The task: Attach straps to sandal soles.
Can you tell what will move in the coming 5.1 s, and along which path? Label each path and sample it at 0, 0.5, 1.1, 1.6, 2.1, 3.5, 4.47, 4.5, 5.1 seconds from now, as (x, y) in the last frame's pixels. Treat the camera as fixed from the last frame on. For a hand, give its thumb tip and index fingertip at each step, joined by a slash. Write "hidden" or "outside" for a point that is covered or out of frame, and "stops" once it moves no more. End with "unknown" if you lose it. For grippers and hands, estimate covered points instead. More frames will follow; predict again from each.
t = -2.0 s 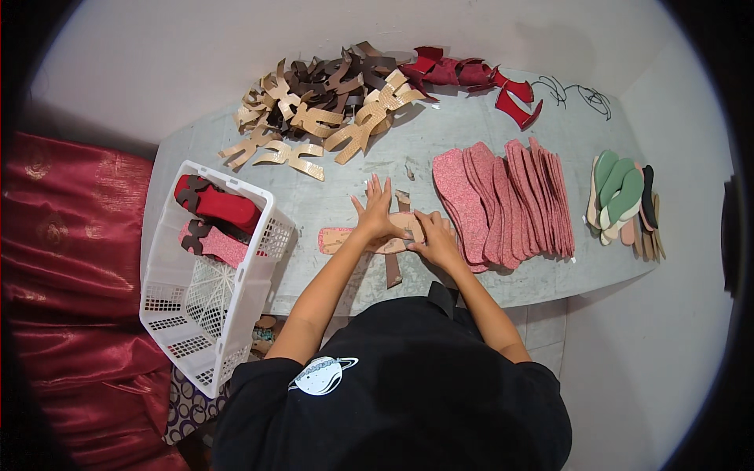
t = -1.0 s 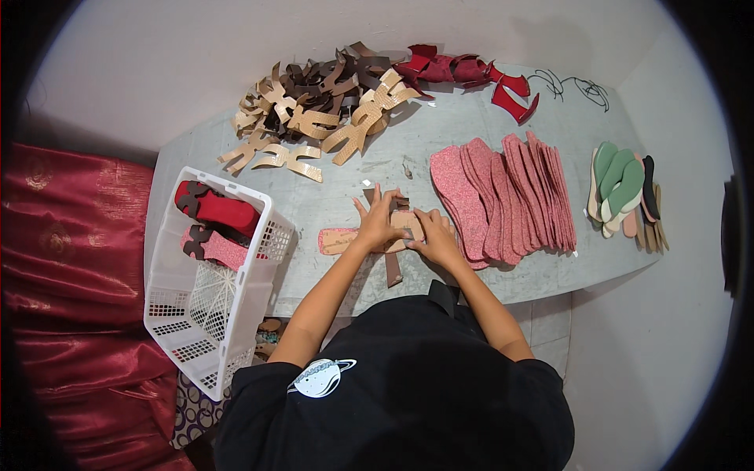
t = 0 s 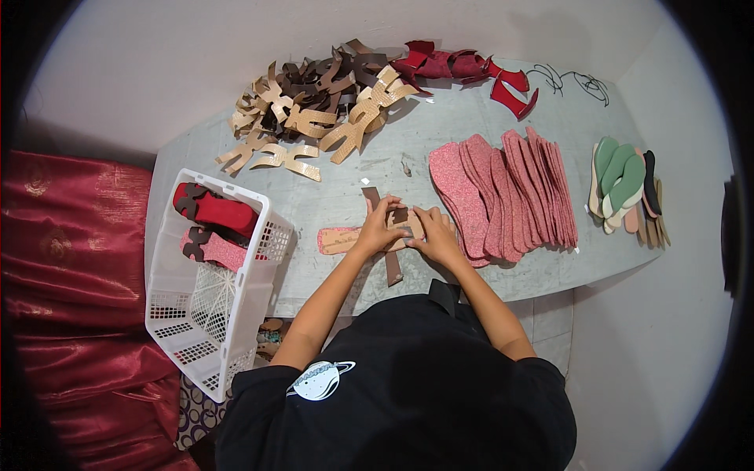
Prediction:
dark brown sandal strap: (392, 257) (392, 257) (392, 256) (392, 256) (392, 256) (393, 236) (396, 230) stops
left hand: (409, 235)/(398, 201) (407, 230)/(401, 205) (401, 224)/(402, 214) (400, 227)/(403, 218) (400, 228)/(403, 217) (402, 230)/(404, 224) (378, 273)/(371, 225) (379, 273)/(370, 224) (395, 257)/(364, 213)
right hand: (410, 246)/(416, 208) (410, 245)/(415, 208) (411, 245)/(413, 208) (410, 245)/(412, 209) (410, 246)/(408, 212) (408, 248)/(401, 207) stops

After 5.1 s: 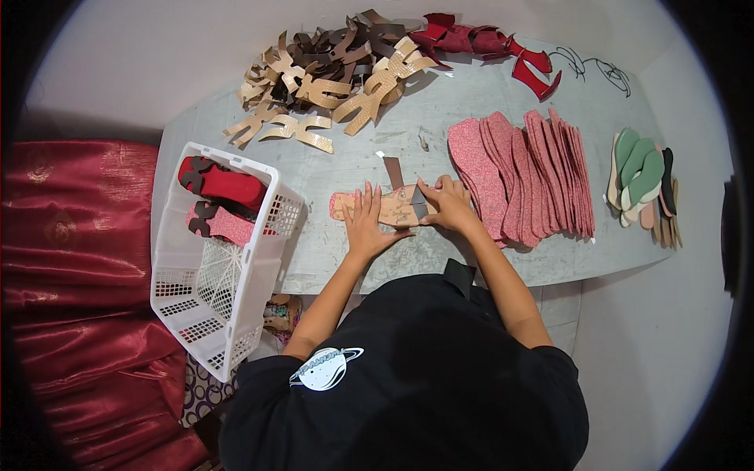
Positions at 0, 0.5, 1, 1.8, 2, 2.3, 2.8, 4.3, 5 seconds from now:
left hand: (408, 234)/(378, 187) (411, 230)/(378, 187) (412, 228)/(381, 187) (407, 212)/(385, 189) (407, 212)/(386, 189) (409, 211)/(379, 180) (408, 212)/(372, 162) (408, 212)/(396, 185) (409, 209)/(400, 182)

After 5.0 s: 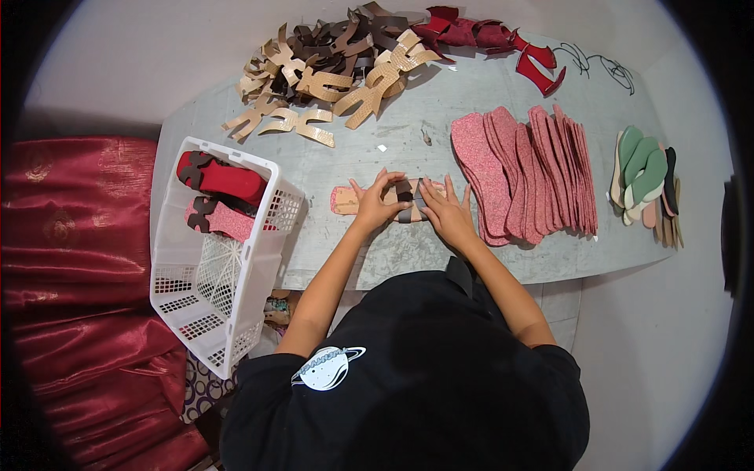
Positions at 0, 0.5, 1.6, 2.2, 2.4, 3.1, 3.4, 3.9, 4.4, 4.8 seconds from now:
left hand: (411, 203)/(402, 176) (409, 202)/(409, 179) (405, 205)/(408, 199) (407, 210)/(408, 207) (405, 211)/(408, 207) (408, 222)/(411, 206) (409, 219)/(409, 201) (410, 223)/(411, 204) (413, 227)/(413, 200) (413, 225)/(420, 202)

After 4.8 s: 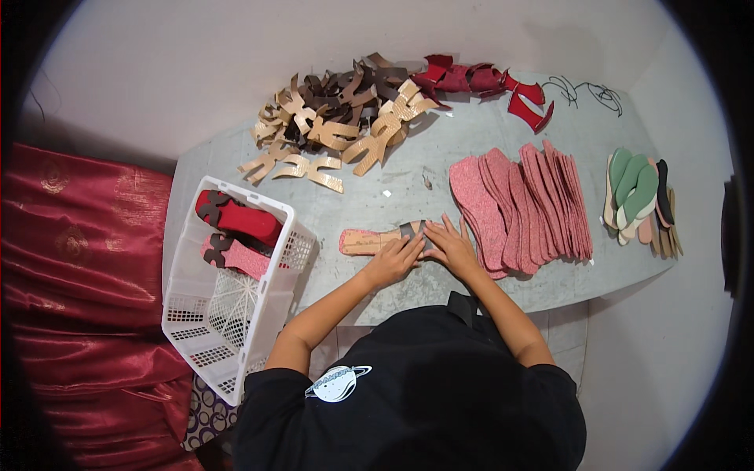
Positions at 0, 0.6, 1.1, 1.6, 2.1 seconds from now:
pink sandal sole with tan underside: (395, 240) (392, 237) (394, 228) (408, 218) (380, 210)
dark brown sandal strap: (413, 232) (415, 228) (416, 221) (425, 211) (388, 192)
left hand: (417, 263)/(423, 242) (416, 250)/(425, 234) (412, 239)/(420, 231) (413, 216)/(415, 209) (380, 190)/(382, 184)
right hand: (426, 255)/(426, 229) (426, 242)/(430, 216) (425, 233)/(429, 215) (452, 190)/(437, 198) (410, 182)/(406, 169)

